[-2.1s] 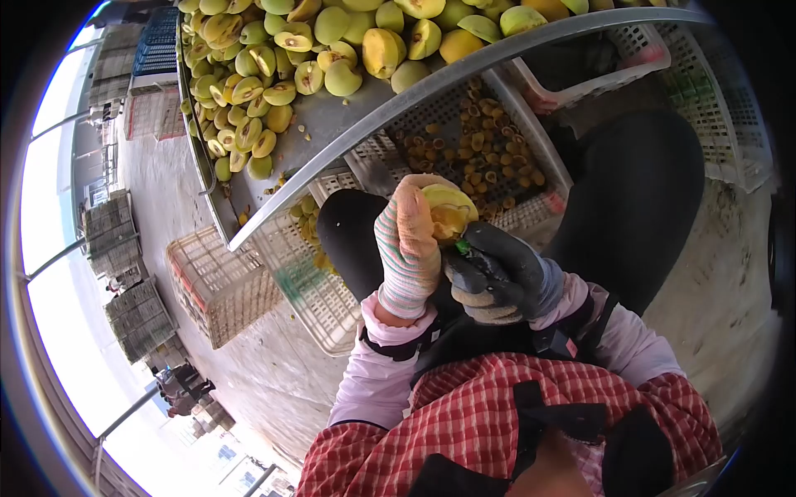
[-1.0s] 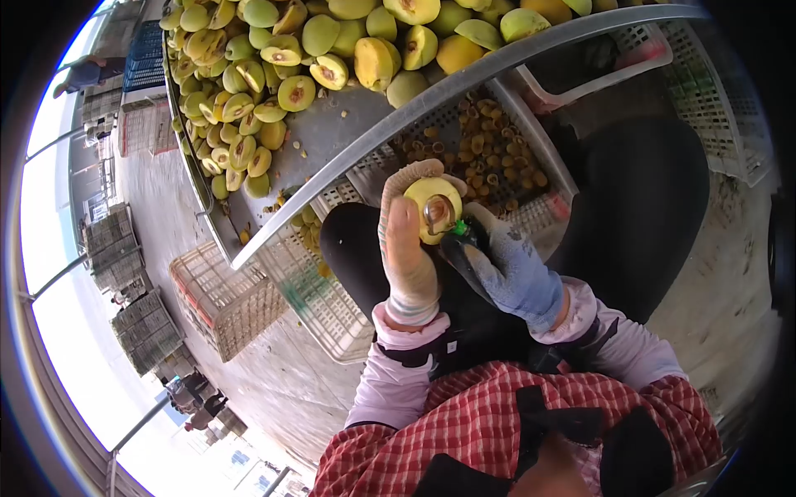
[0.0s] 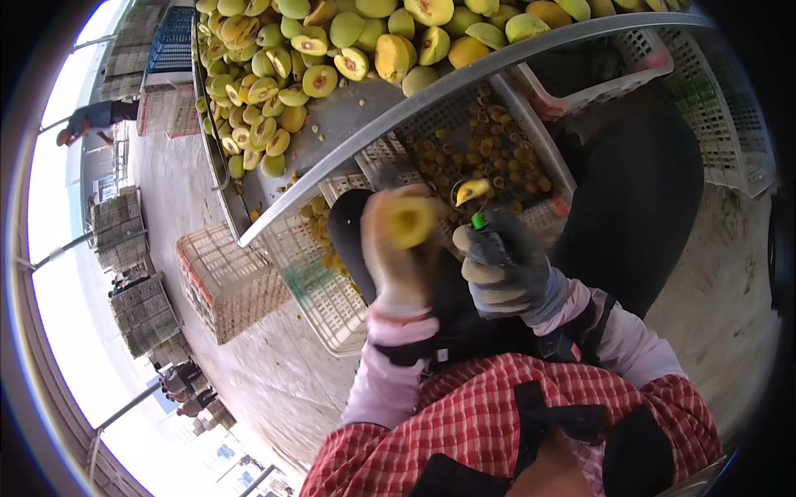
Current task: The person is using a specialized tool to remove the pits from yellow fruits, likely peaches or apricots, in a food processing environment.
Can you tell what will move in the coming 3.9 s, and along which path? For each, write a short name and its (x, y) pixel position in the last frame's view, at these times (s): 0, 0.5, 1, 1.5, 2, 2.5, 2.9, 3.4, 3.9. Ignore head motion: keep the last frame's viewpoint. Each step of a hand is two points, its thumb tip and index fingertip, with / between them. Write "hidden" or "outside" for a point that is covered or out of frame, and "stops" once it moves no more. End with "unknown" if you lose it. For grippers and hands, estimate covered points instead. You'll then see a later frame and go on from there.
pitting tool with green collar: (479, 221) (448, 206) (450, 201) (459, 221) (459, 240) (462, 211) (465, 180) (452, 212) (459, 221)
green peach half: (320, 81) (321, 74) (428, 175) (450, 196) (445, 211) (286, 248) hidden hidden hidden
pale yellow peach half: (352, 63) (352, 63) (352, 63) (352, 63) (352, 63) (352, 63) (385, 89) (435, 196) (445, 202)
left hand: (380, 196)/(411, 195) (335, 80)/(306, 73) (392, 148)/(429, 148) (428, 169)/(451, 171) (416, 183)/(453, 183) (284, 241)/(269, 236) (397, 77)/(375, 72) (405, 154)/(438, 173) (408, 173)/(449, 175)
right hand: (489, 208)/(482, 251) (463, 199)/(449, 236) (451, 221)/(448, 189) (468, 231)/(449, 249) (474, 219)/(472, 266) (477, 204)/(461, 244) (474, 185)/(460, 218) (451, 228)/(453, 201) (462, 226)/(438, 230)

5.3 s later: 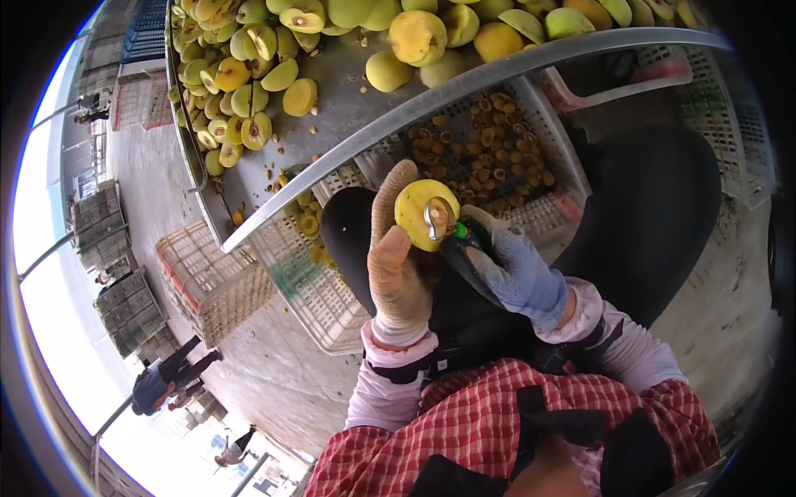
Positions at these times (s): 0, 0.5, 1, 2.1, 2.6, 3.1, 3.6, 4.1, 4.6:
pitting tool with green collar: (460, 230) (485, 257) (512, 218) (492, 278) (474, 278) (486, 248) (499, 200) (498, 215) (512, 255)
yellow peach half: (427, 214) (463, 242) (465, 226) (487, 243) (472, 240) (302, 264) hidden hidden hidden
small yellow-green peach half: (388, 71) (388, 71) (388, 71) (388, 71) (388, 71) (388, 71) (389, 66) (484, 185) (500, 223)
left hand: (394, 226)/(407, 169) (444, 210)/(473, 215) (442, 212)/(460, 201) (470, 224)/(486, 212) (462, 219)/(470, 220) (310, 259)/(287, 249) (397, 66)/(375, 43) (453, 164)/(474, 154) (458, 190)/(490, 193)
right hand: (466, 253)/(455, 212) (488, 278)/(479, 247) (497, 254)/(497, 225) (501, 258)/(504, 314) (485, 256)/(485, 307) (496, 233)/(489, 277) (511, 203)/(486, 237) (492, 243)/(491, 208) (524, 241)/(516, 292)

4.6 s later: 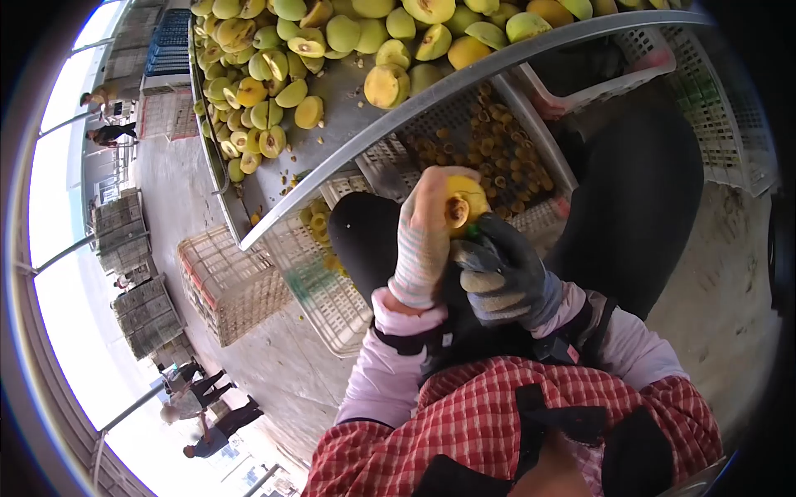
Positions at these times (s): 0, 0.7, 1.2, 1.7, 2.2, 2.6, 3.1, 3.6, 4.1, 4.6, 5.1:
pitting tool with green collar: (473, 231) (470, 184) (473, 194) (470, 232) (477, 243) (469, 259) (460, 284) (461, 235) (478, 191) (470, 183) (478, 187)
large yellow peach half: (386, 86) (390, 54) (443, 163) (469, 209) (472, 225) (438, 243) (366, 271) (303, 284) hidden hidden hidden
left hand: (419, 175)/(453, 180) (404, 69)/(377, 58) (423, 174)/(441, 147) (468, 211)/(468, 164) (474, 225)/(489, 178) (469, 240)/(460, 201) (419, 283)/(396, 239) (291, 288)/(314, 248) (433, 212)/(408, 196) (323, 114)/(301, 99) (320, 114)/(292, 105)
right hand: (488, 221)/(475, 262) (477, 188)/(457, 207) (473, 218)/(474, 185) (487, 227)/(472, 261) (490, 236)/(476, 260) (485, 254)/(460, 284) (468, 270)/(469, 316) (476, 229)/(464, 267) (471, 209)/(462, 221) (466, 190)/(461, 210) (470, 193)/(468, 210)

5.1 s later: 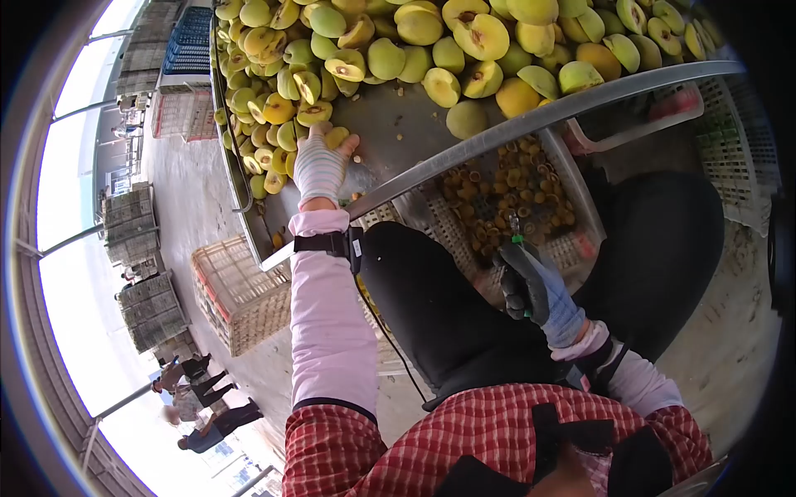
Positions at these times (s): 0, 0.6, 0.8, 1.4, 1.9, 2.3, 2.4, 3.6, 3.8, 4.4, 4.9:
pitting tool with green collar: (517, 240) (501, 259) (506, 274) (519, 280) (513, 291) (512, 286) (512, 286) (517, 298) (496, 294) (482, 249) (501, 242)
small golden peach half: (337, 138) (486, 241) (496, 246) (514, 261) (507, 272) (508, 272) (507, 271) hidden hidden hidden hidden
oval yellow-green peach half: hidden hidden hidden hidden hidden hidden hidden hidden hidden (392, 144) (433, 139)
left hand: (355, 142)/(324, 129) (463, 224)/(493, 208) (488, 236)/(502, 220) (514, 244)/(526, 244) (499, 253)/(518, 257) (503, 245)/(520, 265) (503, 244)/(520, 265) (342, 284)/(320, 279) (285, 204)/(281, 201) (342, 113)/(333, 103) (421, 225)/(429, 210)
right hand: (511, 246)/(506, 261) (499, 280)/(502, 245) (501, 297)/(504, 262) (516, 290)/(510, 319) (521, 293)/(512, 327) (509, 301)/(500, 304) (508, 300)/(501, 304) (521, 284)/(506, 322) (510, 282)/(491, 315) (476, 265)/(471, 261) (501, 265)/(483, 264)

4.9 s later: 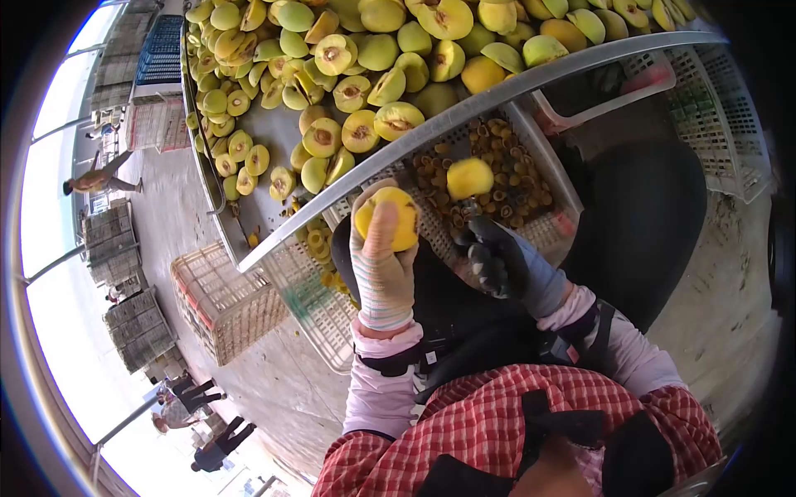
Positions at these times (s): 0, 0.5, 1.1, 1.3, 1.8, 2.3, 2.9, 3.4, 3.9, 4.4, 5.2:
pitting tool with green collar: (475, 217) (463, 270) (498, 229) (514, 211) (490, 266) (490, 276) (507, 255) (489, 221) (475, 247) (501, 260) (505, 271)
golden peach half: (387, 219) (443, 254) (476, 270) (485, 257) (447, 256) (466, 260) (305, 283) hidden hidden hidden hidden
light green peach half: (316, 174) (316, 174) (316, 174) (316, 174) (316, 174) (316, 174) (316, 174) (306, 154) (452, 224) (478, 237) (481, 246)
left hand: (390, 203)/(398, 189) (405, 238)/(437, 223) (474, 236)/(478, 234) (481, 258)/(481, 227) (414, 254)/(435, 218) (447, 244)/(456, 221) (292, 277)/(298, 262) (318, 156)/(306, 148) (413, 216)/(446, 186) (456, 230)/(467, 201) (449, 242)/(465, 218)
right hand: (478, 240)/(459, 242) (467, 289)/(470, 265) (487, 257)/(493, 227) (498, 242)/(505, 223) (493, 283)/(490, 264) (493, 297)/(487, 274) (517, 247)/(498, 287) (494, 231)/(471, 249) (480, 268)/(477, 236) (499, 280)/(491, 254) (502, 292)/(499, 257)

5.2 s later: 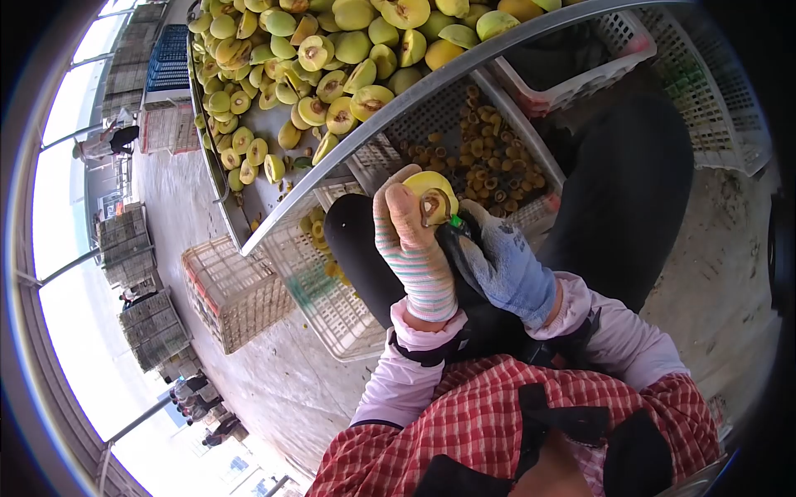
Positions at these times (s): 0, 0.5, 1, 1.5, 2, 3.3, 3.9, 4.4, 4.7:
pitting tool with green collar: (455, 221) (464, 226) (456, 238) (426, 268) (464, 238) (448, 214) (439, 215) (446, 176) (439, 198)
light green peach half: (430, 199) (438, 203) (452, 213) (419, 241) (302, 252) hidden hidden hidden hidden
yellow peach half: (341, 116) (341, 116) (341, 116) (341, 116) (341, 116) (429, 189) hidden hidden hidden
golden peach half: (313, 109) (313, 109) (313, 109) (313, 109) (313, 109) (313, 109) (313, 109) (359, 141) (401, 180)
left hand: (389, 189)/(413, 174) (397, 198)/(412, 175) (430, 189)/(449, 180) (410, 216)/(429, 219) (296, 236)/(303, 233) (398, 168)/(427, 165) (285, 214)/(274, 217) (363, 128)/(360, 126) (366, 165)/(419, 163)
right hand: (452, 241)/(450, 208) (464, 250)/(456, 215) (467, 241)/(456, 273) (438, 252)/(444, 291) (463, 212)/(447, 245) (452, 230)/(434, 226) (456, 204)/(436, 235) (446, 187)/(435, 189) (435, 215)/(436, 183)

